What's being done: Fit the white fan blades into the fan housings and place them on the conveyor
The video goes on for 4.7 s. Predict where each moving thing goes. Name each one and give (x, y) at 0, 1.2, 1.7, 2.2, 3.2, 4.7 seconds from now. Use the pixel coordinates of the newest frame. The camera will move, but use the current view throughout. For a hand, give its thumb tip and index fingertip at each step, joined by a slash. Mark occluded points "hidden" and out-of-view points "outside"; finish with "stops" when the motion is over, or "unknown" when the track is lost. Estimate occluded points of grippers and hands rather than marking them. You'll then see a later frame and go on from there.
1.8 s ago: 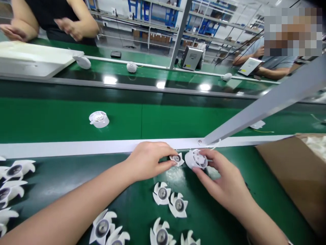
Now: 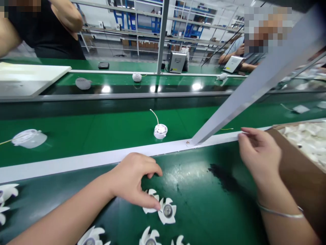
white fan housing with wire: hidden hidden (178, 164) (163, 183) (163, 136) (163, 136)
white fan blade: (151, 201) (152, 197) (162, 183) hidden hidden hidden
left hand: (162, 208)/(162, 179) (160, 192)/(162, 177) (161, 186)/(162, 175) (164, 184)/(164, 170) (161, 165)/(161, 154) (161, 177)/(160, 167)

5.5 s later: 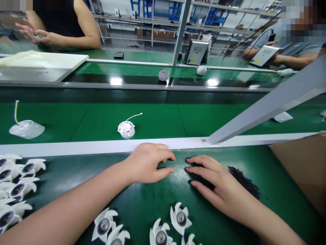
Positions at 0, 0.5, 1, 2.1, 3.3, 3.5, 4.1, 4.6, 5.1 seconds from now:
right hand: (196, 179)/(186, 171) (196, 180)/(187, 172) (196, 180)/(186, 172) (196, 183)/(188, 169) (194, 178)/(186, 172) (189, 169)/(184, 167) (189, 168)/(185, 169) stops

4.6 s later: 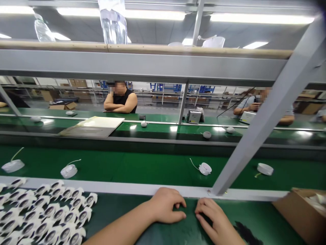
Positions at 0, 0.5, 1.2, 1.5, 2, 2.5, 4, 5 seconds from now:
white fan housing with wire: (205, 169) (205, 169) (205, 169) (178, 168) (192, 182) outside outside (167, 163)
white fan housing with wire: (265, 169) (265, 169) (265, 169) (265, 169) (265, 169) (265, 169) (265, 169) (187, 166)
left hand: (185, 220)/(186, 209) (185, 220)/(186, 209) (185, 220)/(186, 209) (185, 220)/(186, 209) (188, 225)/(186, 209) (190, 226)/(188, 210) outside/(197, 231) (178, 199)/(177, 195)
right hand: (200, 215)/(198, 218) (198, 214)/(197, 216) (196, 205)/(193, 204) (186, 173)/(176, 163) (189, 180)/(191, 170) outside outside (190, 170)/(182, 157)

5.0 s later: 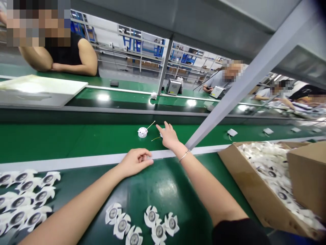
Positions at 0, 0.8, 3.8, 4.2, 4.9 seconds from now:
white fan housing with wire: (162, 135) (174, 180) (129, 134) stops
white fan blade: (151, 216) (159, 187) hidden hidden hidden
white fan housing with wire: (232, 133) (232, 133) hidden (194, 148) (159, 177)
white fan blade: (113, 213) (113, 213) (152, 171) (156, 174) hidden
left hand: (153, 163)/(152, 160) (161, 179)/(163, 170) (153, 174)/(148, 165) (155, 167)/(150, 164) (157, 175)/(153, 165)
right hand: (164, 138)/(158, 128) (175, 193)/(174, 187) unknown

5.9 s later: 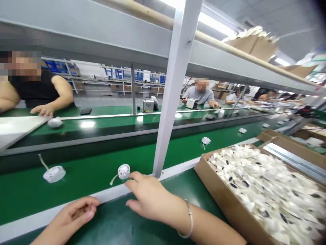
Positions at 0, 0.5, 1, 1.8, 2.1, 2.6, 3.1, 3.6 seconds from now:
white fan housing with wire: (206, 141) (206, 141) (206, 141) (190, 145) (186, 146) (187, 140) (141, 189) (133, 231)
white fan blade: outside outside outside (139, 222) (135, 228) (135, 227) (134, 230) hidden
left hand: (94, 209)/(99, 205) (78, 233)/(90, 219) outside (141, 233)/(147, 204) (137, 238)/(144, 209) (137, 241)/(144, 206) outside/(130, 203) outside/(130, 204)

